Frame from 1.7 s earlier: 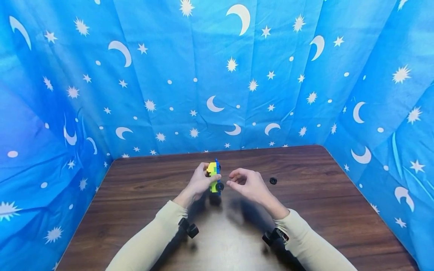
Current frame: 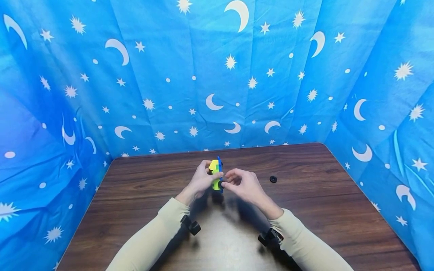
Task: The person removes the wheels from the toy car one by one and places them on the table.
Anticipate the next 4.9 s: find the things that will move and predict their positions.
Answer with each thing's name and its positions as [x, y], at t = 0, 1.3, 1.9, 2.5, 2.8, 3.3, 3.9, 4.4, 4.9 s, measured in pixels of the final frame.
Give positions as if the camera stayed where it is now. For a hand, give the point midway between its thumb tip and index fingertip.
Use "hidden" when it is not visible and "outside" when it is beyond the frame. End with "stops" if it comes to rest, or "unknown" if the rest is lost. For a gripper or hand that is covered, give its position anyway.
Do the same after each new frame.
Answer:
black toy wheel: [221, 184] [220, 184] [221, 183] [222, 184] [223, 184] [221, 186] [226, 181] [234, 175] [242, 174]
right hand: [227, 181] [224, 184] [225, 184] [226, 183] [227, 184] [226, 186] [230, 181] [239, 175] [247, 172]

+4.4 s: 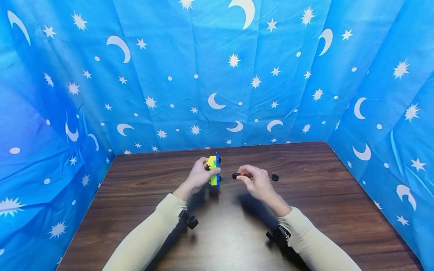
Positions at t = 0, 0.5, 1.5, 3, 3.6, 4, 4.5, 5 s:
black toy wheel: [235, 175] [244, 174] [259, 181] [271, 185] [272, 182] [273, 180] stops
right hand: [240, 175] [249, 173] [264, 179] [276, 183] stops

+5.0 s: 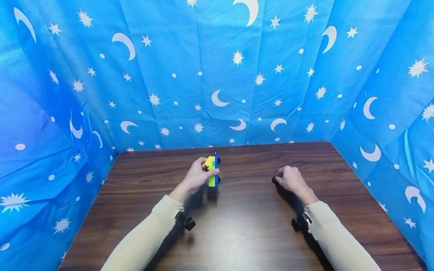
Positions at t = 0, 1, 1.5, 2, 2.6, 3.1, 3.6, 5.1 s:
right hand: [278, 177] [278, 175] [273, 170] [260, 165] [246, 162] [236, 166] [228, 168] [223, 173]

